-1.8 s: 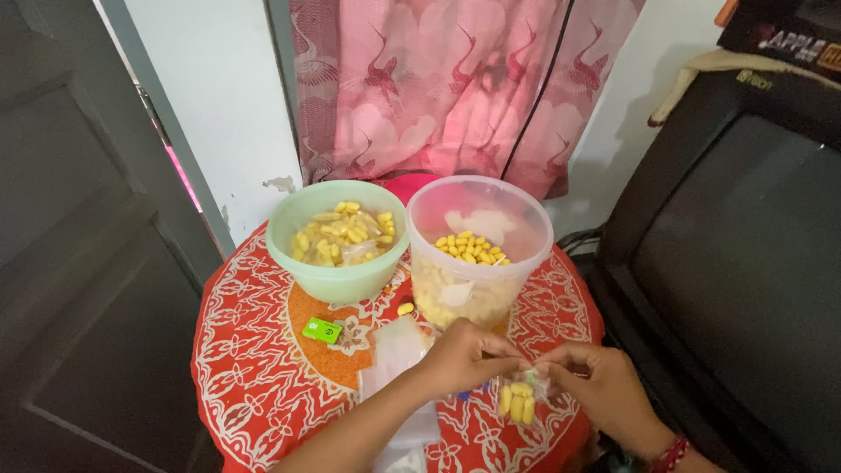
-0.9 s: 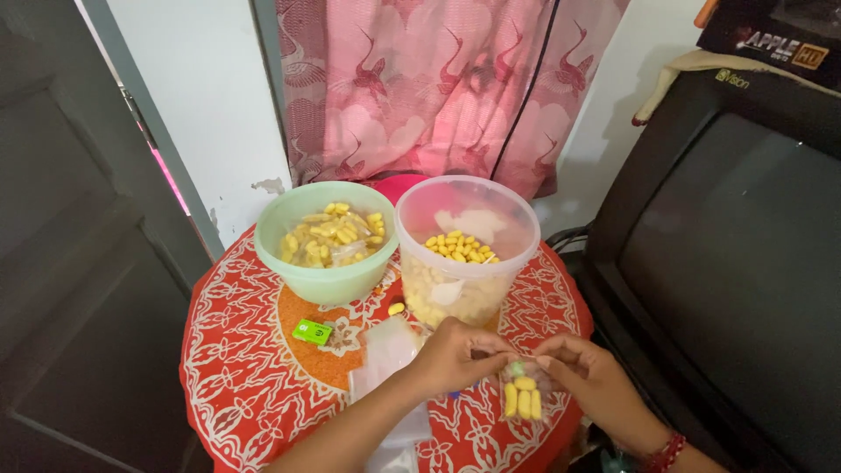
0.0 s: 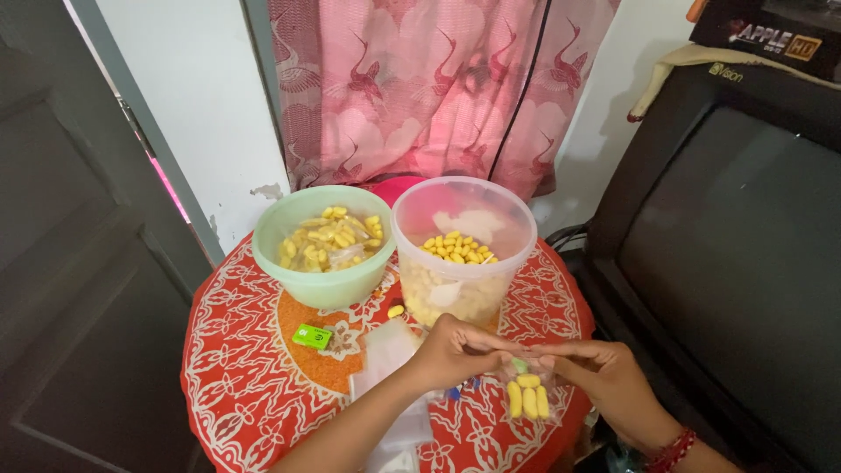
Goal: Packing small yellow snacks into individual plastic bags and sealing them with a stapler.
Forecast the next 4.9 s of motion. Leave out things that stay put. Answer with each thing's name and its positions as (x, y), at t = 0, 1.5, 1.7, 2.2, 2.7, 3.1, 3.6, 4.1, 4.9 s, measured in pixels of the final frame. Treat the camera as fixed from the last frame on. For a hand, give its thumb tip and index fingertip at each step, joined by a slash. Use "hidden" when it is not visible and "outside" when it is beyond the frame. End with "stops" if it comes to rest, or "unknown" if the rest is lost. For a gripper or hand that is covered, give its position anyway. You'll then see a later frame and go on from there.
small clear plastic bag of yellow snacks: (527, 390) (445, 413) (428, 412) (427, 421) (419, 421) (399, 411) (384, 417) (396, 425) (401, 427)
left hand: (504, 361)/(519, 349) (404, 397)/(418, 389) (389, 391)/(400, 384) (388, 400)/(398, 395) (397, 401)/(398, 394) (379, 390)/(385, 382) (364, 394)/(367, 398) (372, 403)/(377, 401) (375, 409)/(382, 400)
right hand: (552, 366)/(540, 355) (471, 374)/(456, 370) (458, 376)/(440, 372) (453, 385)/(435, 381) (438, 391)/(426, 383) (412, 380)/(396, 371) (401, 385)/(398, 393) (413, 391)/(407, 392) (421, 388)/(412, 396)

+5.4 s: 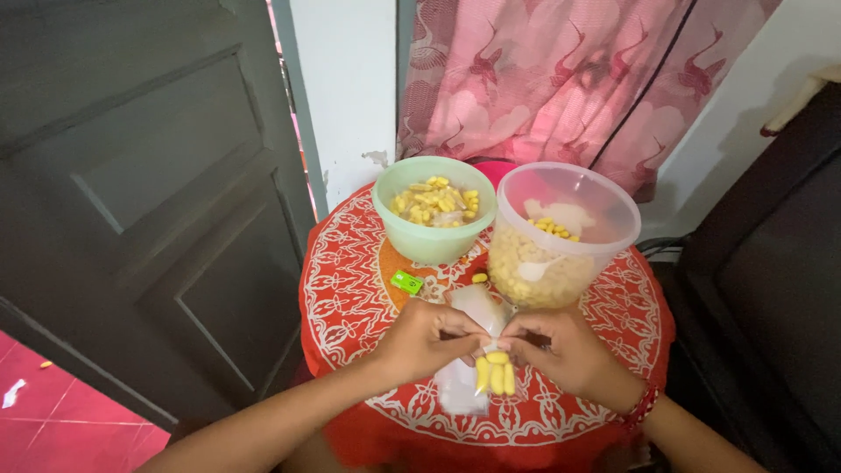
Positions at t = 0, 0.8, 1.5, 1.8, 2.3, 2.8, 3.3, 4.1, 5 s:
small clear plastic bag of yellow snacks: (495, 369) (502, 368) (500, 368) (495, 366) (491, 364) (484, 358) (485, 365) (522, 330) (533, 333)
left hand: (476, 347)/(486, 343) (473, 345)/(490, 326) (473, 350)/(484, 338) (469, 348)/(479, 340) (480, 344)/(477, 342) (475, 341)/(470, 297) (480, 347)/(480, 346) (451, 323)/(452, 317) (393, 345)/(391, 352)
right hand: (507, 351)/(503, 351) (530, 345)/(516, 330) (529, 347)/(513, 336) (525, 344)/(510, 334) (514, 344)/(503, 337) (508, 348)/(496, 332) (500, 352)/(493, 344) (551, 322)/(541, 323) (562, 324)/(552, 321)

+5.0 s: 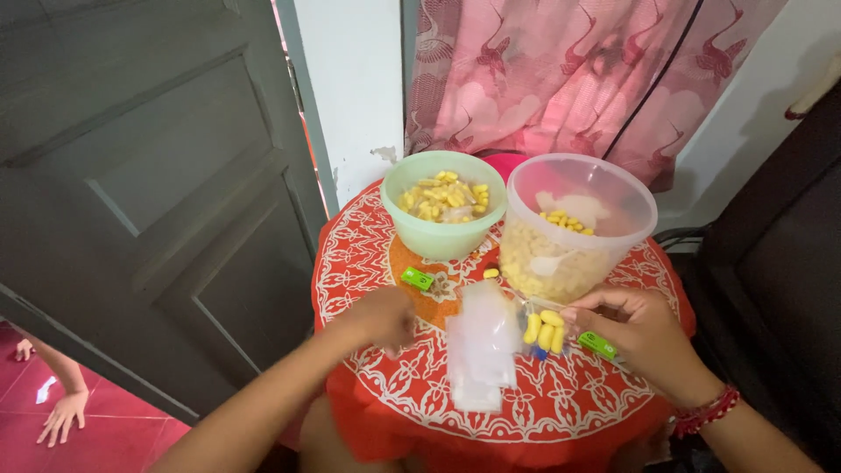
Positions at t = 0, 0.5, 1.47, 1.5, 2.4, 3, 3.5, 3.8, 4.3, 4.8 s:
small clear plastic bag of yellow snacks: (545, 328) (548, 330) (493, 351) (491, 352) (495, 339) (476, 326) (473, 323) (494, 350) (489, 353) (497, 360)
metal and blue stapler: (540, 352) (540, 352) (540, 352) (540, 352) (540, 352) (537, 327) (557, 309) (536, 306) (532, 322) (535, 320)
left hand: (403, 340)/(402, 347) (294, 278)/(273, 273) (486, 335)/(485, 332) (485, 333)/(484, 330) (476, 319)/(480, 317) (463, 306)/(466, 303) (460, 305)/(464, 301) (481, 332)/(484, 329) (482, 334)/(486, 325) (490, 338)/(487, 336)
right hand: (575, 319)/(565, 316) (576, 321)/(565, 318) (516, 340)/(507, 338) (516, 339)/(507, 336) (523, 332)/(514, 320) (535, 348)/(555, 330) (568, 334)/(562, 330) (532, 343)/(524, 308) (518, 349)/(509, 327) (523, 347)/(517, 333)

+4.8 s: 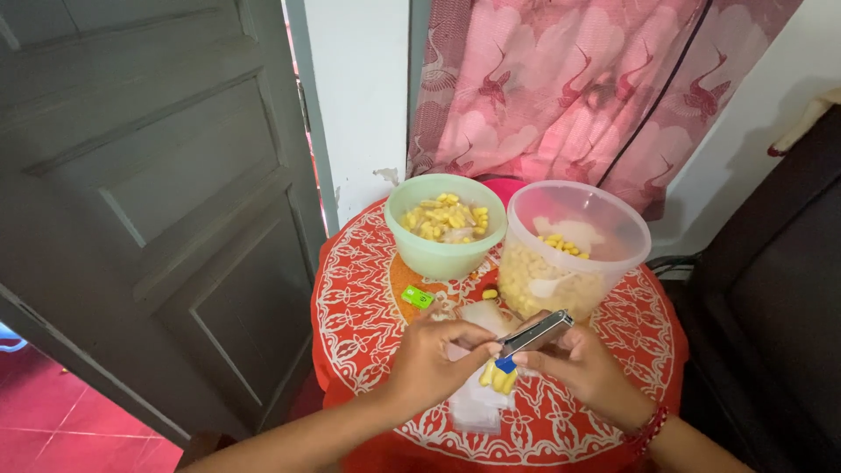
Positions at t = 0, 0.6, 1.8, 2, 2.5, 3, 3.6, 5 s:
small clear plastic bag of yellow snacks: (498, 374) (502, 387) (496, 388) (495, 388) (499, 385) (497, 357) (501, 375) (492, 370)
metal and blue stapler: (534, 336) (526, 337) (522, 329) (521, 330) (527, 328) (553, 314) (545, 338) (543, 334)
left hand: (492, 352)/(489, 350) (499, 377)/(502, 361) (495, 374)/(500, 351) (492, 374)/(498, 351) (497, 373)/(503, 352) (489, 360)/(495, 326) (494, 355)/(503, 352) (491, 349)/(495, 348)
right hand: (523, 362)/(516, 349) (521, 362)/(507, 337) (502, 378)/(489, 356) (500, 381)/(488, 353) (518, 349)/(506, 339) (544, 332)/(525, 312) (513, 359)/(511, 356) (519, 349)/(523, 357)

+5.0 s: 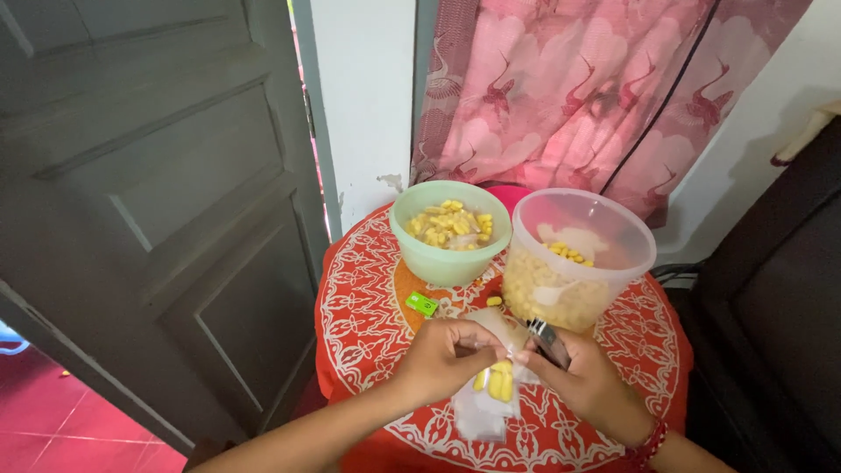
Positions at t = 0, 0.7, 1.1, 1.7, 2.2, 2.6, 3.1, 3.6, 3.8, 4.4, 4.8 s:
small clear plastic bag of yellow snacks: (497, 378) (492, 370) (494, 375) (486, 376) (480, 371) (482, 374) (487, 378) (481, 347) (462, 341) (509, 356) (560, 331)
metal and blue stapler: (548, 343) (539, 342) (538, 341) (532, 346) (520, 328) (520, 331) (522, 333) (545, 315) (553, 337) (562, 365) (569, 387)
left hand: (496, 357)/(500, 356) (491, 358)/(494, 351) (494, 361)/(495, 355) (503, 387)/(502, 362) (498, 371)/(496, 351) (497, 376)/(498, 351) (499, 374)/(502, 354) (485, 364)/(491, 317) (472, 345)/(470, 329) (504, 361)/(506, 336) (557, 312)/(542, 303)
right hand: (524, 358)/(528, 365) (536, 364)/(527, 338) (530, 363)/(523, 341) (526, 367)/(518, 345) (506, 368)/(493, 343) (506, 368)/(497, 350) (506, 366)/(493, 346) (528, 348)/(519, 312) (549, 366)/(551, 365) (530, 327)/(509, 339) (577, 302)/(559, 315)

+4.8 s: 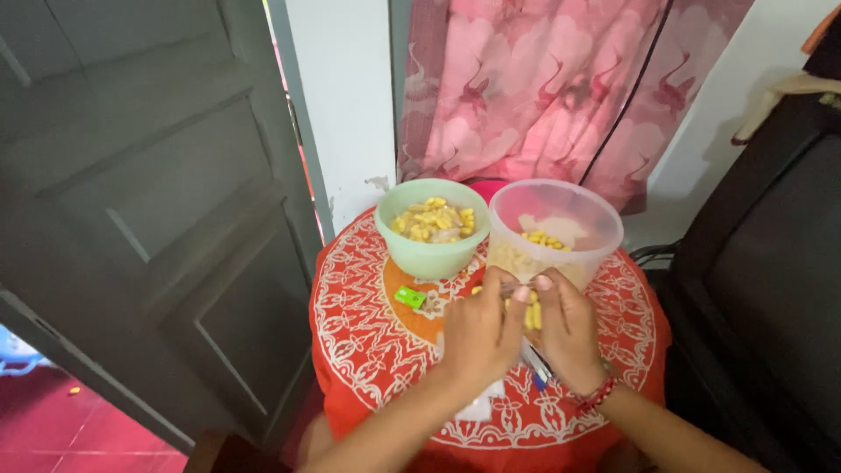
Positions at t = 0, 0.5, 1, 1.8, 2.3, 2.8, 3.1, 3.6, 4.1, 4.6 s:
small clear plastic bag of yellow snacks: (527, 310) hidden hidden (493, 306) (441, 207) hidden hidden hidden hidden hidden
left hand: (522, 292)/(509, 285) (547, 299)/(534, 310) (573, 314)/(560, 321) (476, 303)/(473, 290) (439, 256)/(445, 250) (482, 363)/(491, 329) (478, 374)/(487, 354) (482, 367)/(486, 359) (490, 355)/(489, 360) (500, 314)/(499, 309)
right hand: (542, 284)/(528, 297) (561, 289)/(550, 326) (584, 305)/(566, 337) (562, 340)/(538, 371) (589, 415)/(585, 422) (631, 438)/(617, 440) (631, 440)/(618, 447) (632, 440)/(622, 445) (557, 456)/(542, 417) (561, 443)/(537, 409)

